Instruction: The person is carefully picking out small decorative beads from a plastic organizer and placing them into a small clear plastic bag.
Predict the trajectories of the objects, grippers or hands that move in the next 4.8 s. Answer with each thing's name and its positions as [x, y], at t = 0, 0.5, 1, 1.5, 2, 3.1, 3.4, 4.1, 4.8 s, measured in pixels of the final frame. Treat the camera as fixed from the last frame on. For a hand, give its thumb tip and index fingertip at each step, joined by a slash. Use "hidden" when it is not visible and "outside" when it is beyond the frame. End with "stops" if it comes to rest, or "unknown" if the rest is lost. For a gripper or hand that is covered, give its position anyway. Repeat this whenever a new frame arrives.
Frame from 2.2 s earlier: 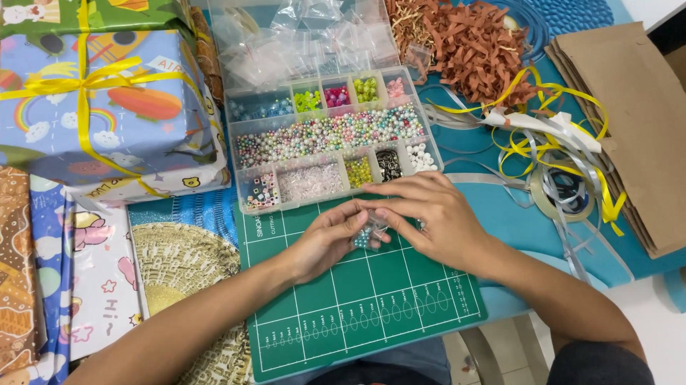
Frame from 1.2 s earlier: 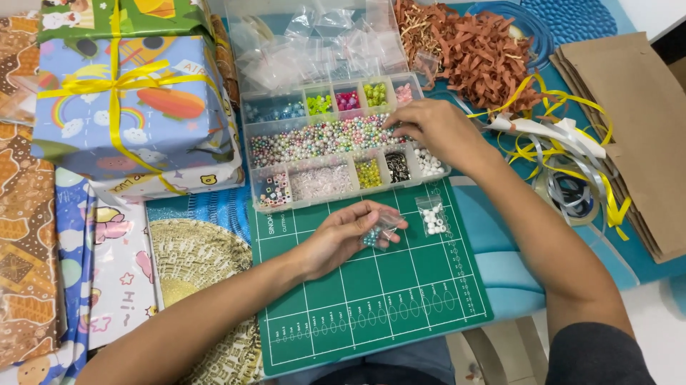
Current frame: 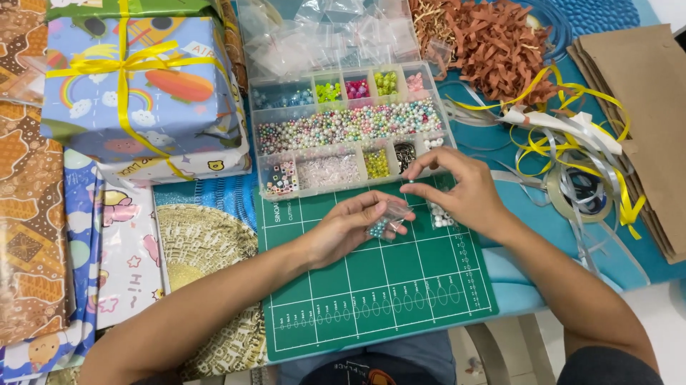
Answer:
right hand: [401, 187]/[409, 177] [402, 186]/[400, 185] [400, 199]/[391, 196] [402, 199]/[389, 195] [444, 134]/[436, 130] [421, 113]/[428, 112] [422, 115]/[429, 109] [417, 127]/[417, 119] [414, 160]/[415, 154]

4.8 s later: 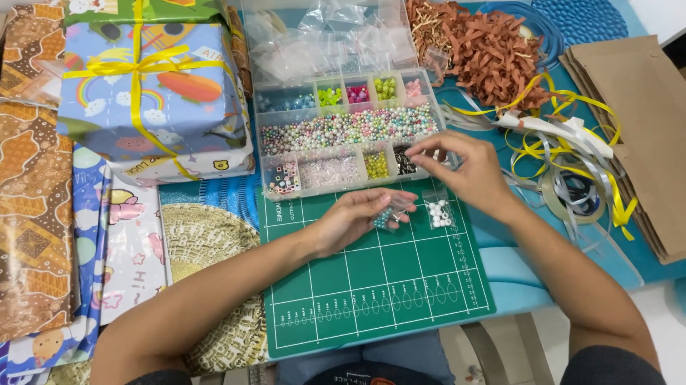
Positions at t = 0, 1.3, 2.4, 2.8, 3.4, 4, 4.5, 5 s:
small teal bead: hidden hidden hidden hidden [416, 153] [402, 193] hidden hidden
right hand: [411, 161]/[411, 155] [408, 191]/[401, 172] [407, 127]/[400, 123] [403, 125]/[403, 122] [413, 161]/[408, 149] [399, 196]/[397, 184] [406, 189]/[399, 187] [409, 192]/[397, 163]

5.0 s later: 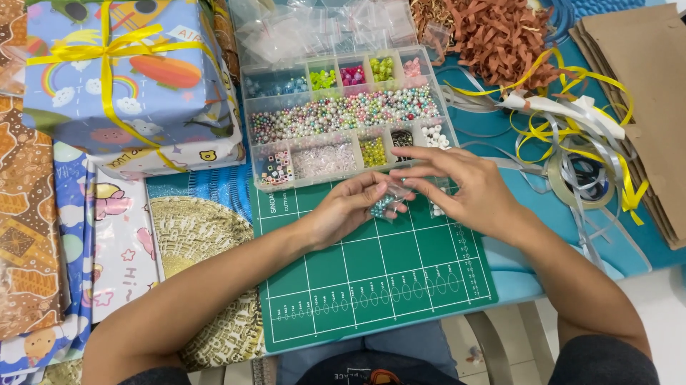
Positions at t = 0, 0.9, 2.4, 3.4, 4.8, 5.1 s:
left hand: [384, 183]/[401, 186] [385, 183]/[404, 186] [386, 185]/[405, 185] [385, 186]/[404, 186] [385, 186]/[402, 187] [380, 200]/[391, 177]
right hand: [408, 181]/[395, 150] [432, 115]/[428, 100] [409, 118]/[402, 115] [423, 137]/[419, 132] [408, 181]/[396, 169] [404, 192]/[406, 186]

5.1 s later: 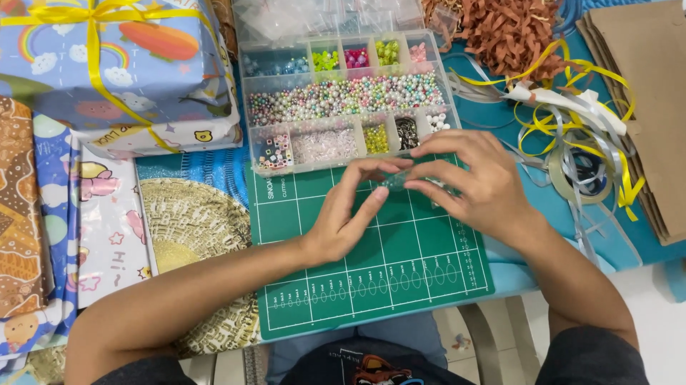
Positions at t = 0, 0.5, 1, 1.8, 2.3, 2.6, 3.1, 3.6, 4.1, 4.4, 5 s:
small clear bag of teal beads: [394, 181] [390, 207] [395, 183] [399, 189] [397, 202] [392, 198] [385, 195] stops
left hand: [386, 189]/[398, 166] [375, 186]/[391, 168] [407, 202]/[407, 189] [405, 187]/[413, 188] [394, 179]/[415, 175] [394, 177]/[416, 177] [388, 175]/[416, 178] [389, 166]/[414, 173] stops
right hand: [410, 182]/[412, 176] [397, 210]/[398, 205] [413, 178]/[414, 174] [409, 178]/[408, 177] [403, 184]/[400, 186] [404, 179]/[397, 180] [423, 78]/[428, 76] [427, 74]/[423, 73] [411, 92]/[411, 78] [414, 93]/[416, 84] [424, 76]/[414, 75]

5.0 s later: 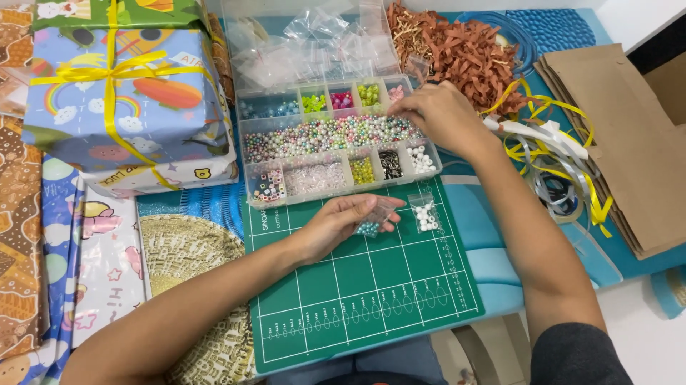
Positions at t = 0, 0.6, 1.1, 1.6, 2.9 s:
right hand: [402, 115]/[394, 115] [401, 124]/[389, 132] [406, 131]/[399, 138] [405, 135]/[399, 131] [396, 128]/[395, 123]

